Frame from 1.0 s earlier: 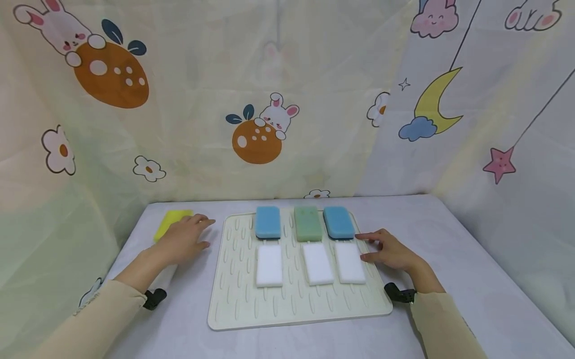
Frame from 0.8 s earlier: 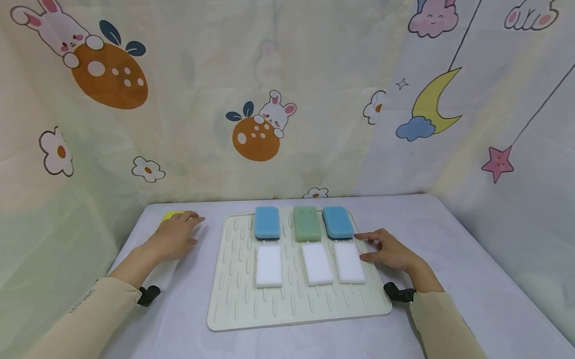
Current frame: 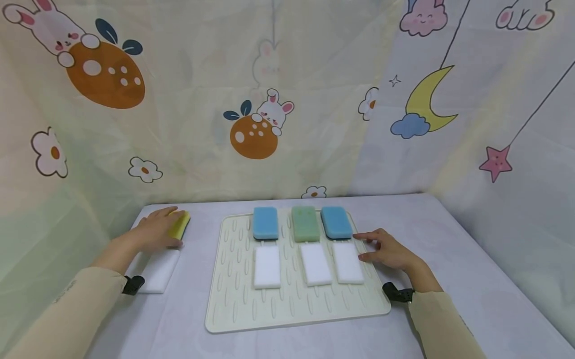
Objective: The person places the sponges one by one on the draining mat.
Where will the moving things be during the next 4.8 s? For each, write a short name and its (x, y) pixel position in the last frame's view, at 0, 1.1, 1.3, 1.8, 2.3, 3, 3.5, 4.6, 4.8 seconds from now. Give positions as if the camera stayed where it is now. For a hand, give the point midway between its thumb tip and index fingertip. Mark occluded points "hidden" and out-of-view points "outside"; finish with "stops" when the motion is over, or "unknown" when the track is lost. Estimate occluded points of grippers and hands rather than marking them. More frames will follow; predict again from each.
yellow sponge: (172, 226) (174, 226) (174, 226) (178, 223) (188, 222) (206, 223) (214, 223) (233, 228) (236, 230)
left hand: (184, 229) (186, 227) (186, 227) (191, 224) (201, 222) (218, 220) (226, 222) (247, 227) (251, 228)

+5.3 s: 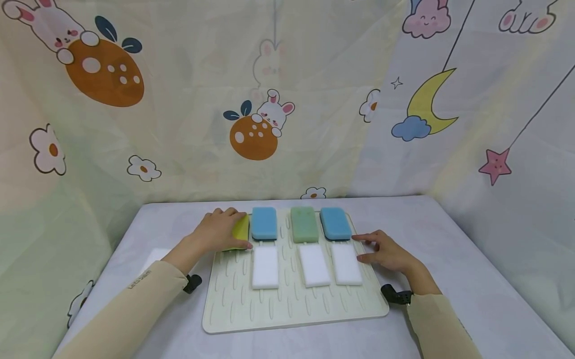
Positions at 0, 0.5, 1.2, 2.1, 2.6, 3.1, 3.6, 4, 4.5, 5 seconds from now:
white sponge: (155, 266) (155, 266) (155, 266) (155, 266) (155, 266) (155, 266) (155, 270) (156, 270) (158, 271) (167, 270)
left hand: (250, 231) (250, 231) (239, 233) (207, 245) (187, 255) (174, 269) (169, 273) (169, 273) (171, 272) (180, 272)

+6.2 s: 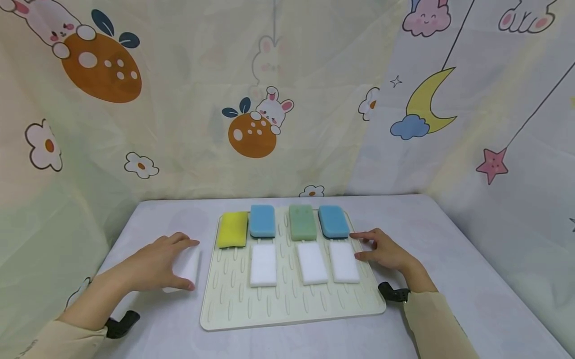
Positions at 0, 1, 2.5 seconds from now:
white sponge: (183, 267) (198, 268) hidden
left hand: (197, 269) (214, 269) unknown

